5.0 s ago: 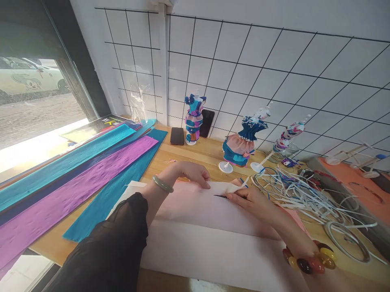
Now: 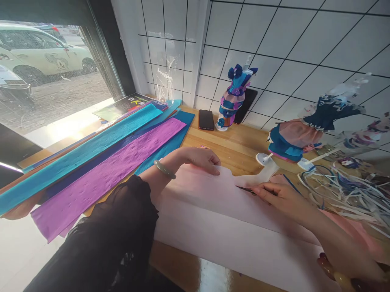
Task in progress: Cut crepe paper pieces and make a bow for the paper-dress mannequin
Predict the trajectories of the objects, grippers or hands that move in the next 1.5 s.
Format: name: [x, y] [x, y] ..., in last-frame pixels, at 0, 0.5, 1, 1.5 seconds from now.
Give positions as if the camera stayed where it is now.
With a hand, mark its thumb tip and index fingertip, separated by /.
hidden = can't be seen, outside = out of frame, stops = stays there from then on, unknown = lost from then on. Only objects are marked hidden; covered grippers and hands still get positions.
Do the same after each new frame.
small scissors: [251, 190] [242, 186] [239, 185] [239, 185]
right hand: [253, 188]/[255, 198] [242, 182]/[240, 189] [240, 184]/[241, 193] [239, 184]/[239, 193]

